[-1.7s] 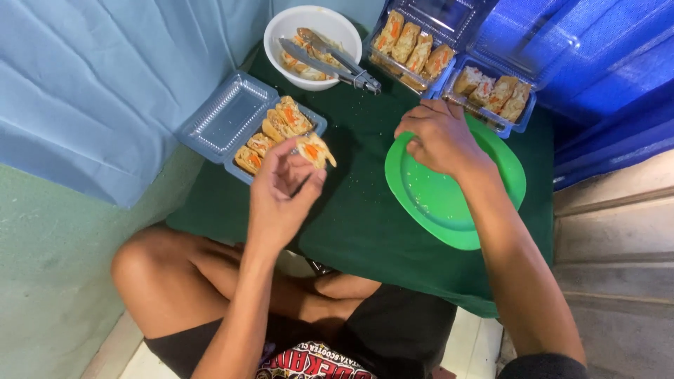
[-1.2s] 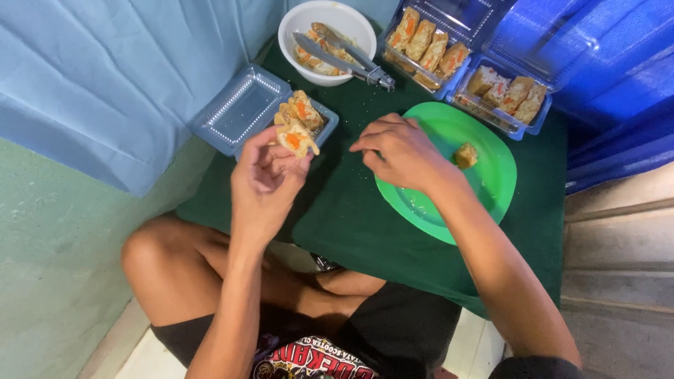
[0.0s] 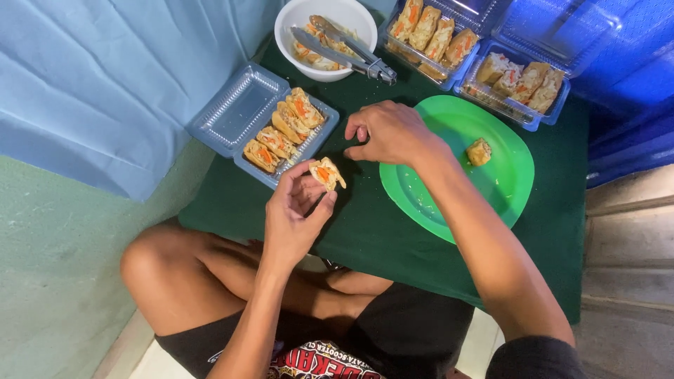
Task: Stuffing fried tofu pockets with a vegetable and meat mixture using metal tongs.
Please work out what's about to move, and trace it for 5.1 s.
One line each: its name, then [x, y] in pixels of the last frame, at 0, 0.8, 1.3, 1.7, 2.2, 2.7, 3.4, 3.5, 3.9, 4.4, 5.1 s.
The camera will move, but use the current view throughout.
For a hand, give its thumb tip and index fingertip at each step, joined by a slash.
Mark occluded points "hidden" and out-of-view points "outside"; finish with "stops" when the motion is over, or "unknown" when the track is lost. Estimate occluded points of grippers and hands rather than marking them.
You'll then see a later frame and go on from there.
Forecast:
stuffed fried tofu pocket: [326, 174] [326, 175] [327, 177] [325, 177] [356, 160] [369, 146] [343, 151] [343, 151] [358, 147] [374, 159] [263, 57]
green plastic plate: [457, 168] [457, 168] [457, 168] [457, 168] [459, 178] [435, 158] [406, 151] stops
left hand: [336, 197]/[316, 163] [337, 199]/[316, 164] [337, 199]/[316, 164] [335, 200]/[315, 165] [365, 184]/[346, 150] [380, 169]/[359, 134] [351, 174]/[326, 139] [353, 173]/[327, 137] [347, 160]/[343, 137] [363, 174]/[365, 138] [263, 84]/[246, 52]
right hand: [357, 151]/[355, 142] [375, 135]/[380, 126] [375, 134]/[382, 125] [389, 125]/[387, 117] [531, 147]/[530, 150] [516, 151]/[513, 136] [438, 135]/[430, 124] [401, 153]/[386, 138] [378, 157]/[365, 147] [395, 154]/[385, 156] [366, 81]/[391, 52]

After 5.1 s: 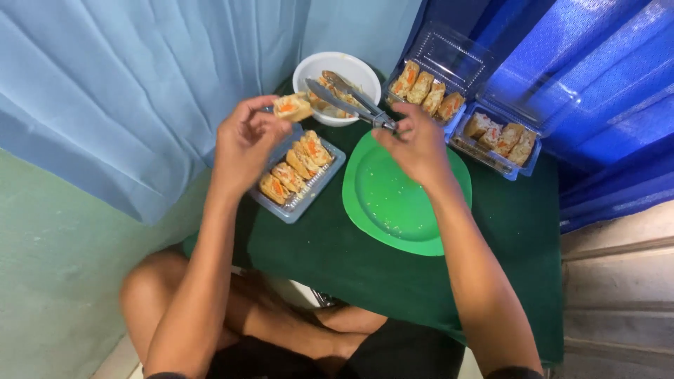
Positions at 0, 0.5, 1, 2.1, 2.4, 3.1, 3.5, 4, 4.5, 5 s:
stuffed fried tofu pocket: [292, 107] [268, 101] [275, 106] [278, 108] [279, 111] [306, 88] [309, 87] [311, 85] [307, 79] [306, 80]
metal tongs: [353, 102] [361, 61] [388, 61] [365, 59] [373, 60] [380, 71] [378, 71] [378, 74] [385, 70] [387, 51]
left hand: [290, 130]/[277, 103] [267, 118]/[254, 95] [274, 123]/[262, 101] [275, 125]/[265, 105] [275, 125]/[266, 106] [302, 105]/[297, 82] [306, 103]/[301, 79] [307, 101]/[303, 79] [301, 95]/[295, 73] [302, 96]/[294, 74]
right hand: [376, 131]/[397, 109] [364, 55]/[380, 44] [398, 50]/[409, 47] [370, 46]/[385, 45] [382, 43]/[390, 49] [416, 58]/[416, 62] [415, 58]/[416, 56] [406, 62]/[411, 59] [392, 63]/[407, 54] [390, 42]/[398, 32]

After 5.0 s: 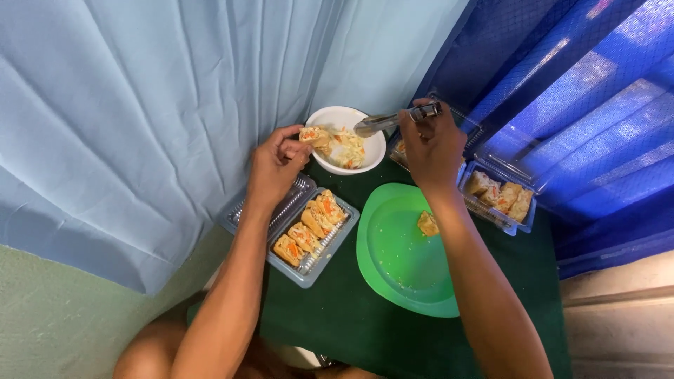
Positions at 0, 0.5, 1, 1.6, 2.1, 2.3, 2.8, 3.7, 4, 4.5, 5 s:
stuffed fried tofu pocket: [314, 137] [315, 138] [313, 138] [315, 138] [314, 139] [316, 139] [316, 140] [316, 141] [318, 144] [321, 153] [320, 147]
metal tongs: [397, 118] [387, 128] [384, 127] [389, 129] [403, 112] [393, 115] [393, 118] [390, 118] [392, 123] [384, 130] [405, 120]
right hand: [404, 114]/[412, 105] [394, 122]/[404, 113] [388, 122]/[399, 115] [397, 122]/[408, 114] [432, 106]/[433, 102] [423, 109]/[424, 101] [426, 110]/[426, 105] [413, 114]/[418, 102] [425, 115]/[425, 111] [412, 117]/[414, 113] [439, 113]/[441, 106]

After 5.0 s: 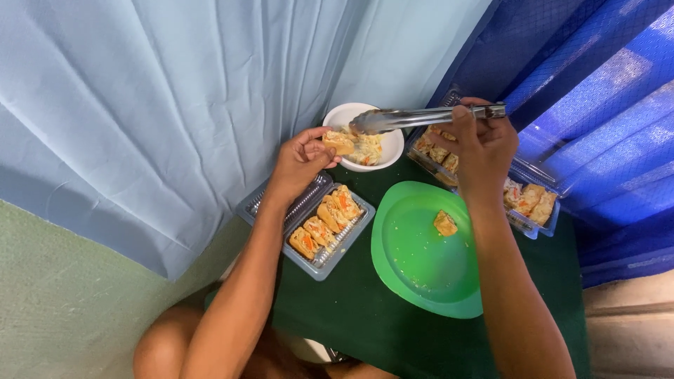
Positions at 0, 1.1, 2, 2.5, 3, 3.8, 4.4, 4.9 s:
stuffed fried tofu pocket: [338, 143] [330, 132] [336, 140] stops
metal tongs: [425, 117] [411, 122] [417, 116] [418, 113] [410, 120] [408, 120] [402, 124] [394, 133]
left hand: [333, 153]/[330, 130] [326, 145]/[318, 123] [330, 151]/[324, 128] stops
right hand: [460, 110]/[463, 103] [417, 116]/[429, 108] [450, 108]/[451, 102] [452, 106]/[452, 100] [446, 115]/[447, 104] [430, 121]/[439, 104] [443, 114]/[440, 125] [427, 123]/[419, 138]

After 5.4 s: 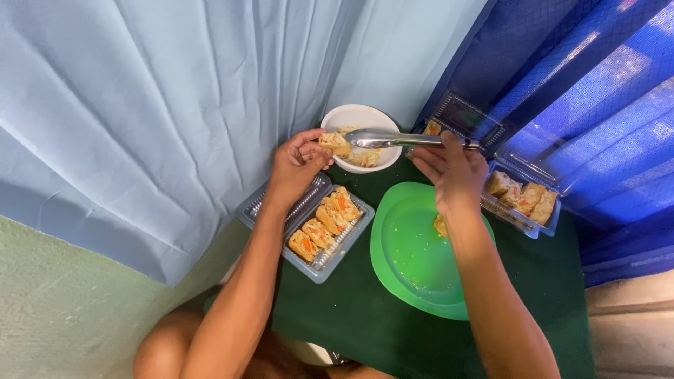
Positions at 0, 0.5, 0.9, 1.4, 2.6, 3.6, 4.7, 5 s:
stuffed fried tofu pocket: [335, 143] [331, 141] [332, 140] [333, 139] [334, 144] [336, 147] [336, 148] [367, 165]
metal tongs: [411, 140] [421, 136] [410, 128] [411, 129] [406, 128] [391, 137] [386, 162] [386, 162]
left hand: [329, 156]/[324, 133] [327, 155]/[321, 130] [328, 153]/[321, 131] [327, 154]/[322, 131] [330, 156]/[325, 132] [332, 157]/[324, 135] [332, 157]/[323, 136] [363, 179]/[355, 154]
right hand: [447, 130]/[440, 143] [435, 132]/[446, 126] [411, 123]/[421, 119] [422, 124]/[430, 119] [441, 120]/[439, 119] [423, 128]/[417, 143] [439, 177]/[452, 168] [478, 224]/[476, 215]

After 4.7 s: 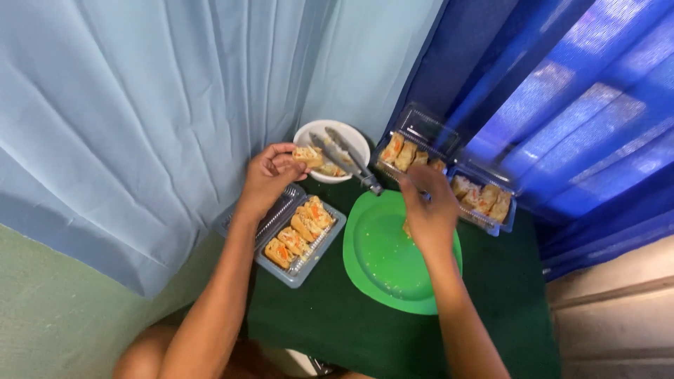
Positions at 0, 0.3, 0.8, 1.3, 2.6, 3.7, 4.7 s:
stuffed fried tofu pocket: [307, 157] [336, 171] [402, 218] [395, 219] [393, 221] [390, 234] [380, 255]
left hand: [304, 165]/[296, 147] [332, 184]/[324, 162] [393, 232]/[386, 204] [389, 231]/[383, 208] [386, 232]/[383, 209] [384, 246]/[376, 223] [377, 270]/[368, 246]
right hand: [399, 178]/[412, 170] [437, 220]/[435, 212] [417, 224]/[417, 208] [398, 226]/[399, 208] [425, 218]/[418, 211] [425, 220]/[429, 250] [411, 246]/[418, 256]

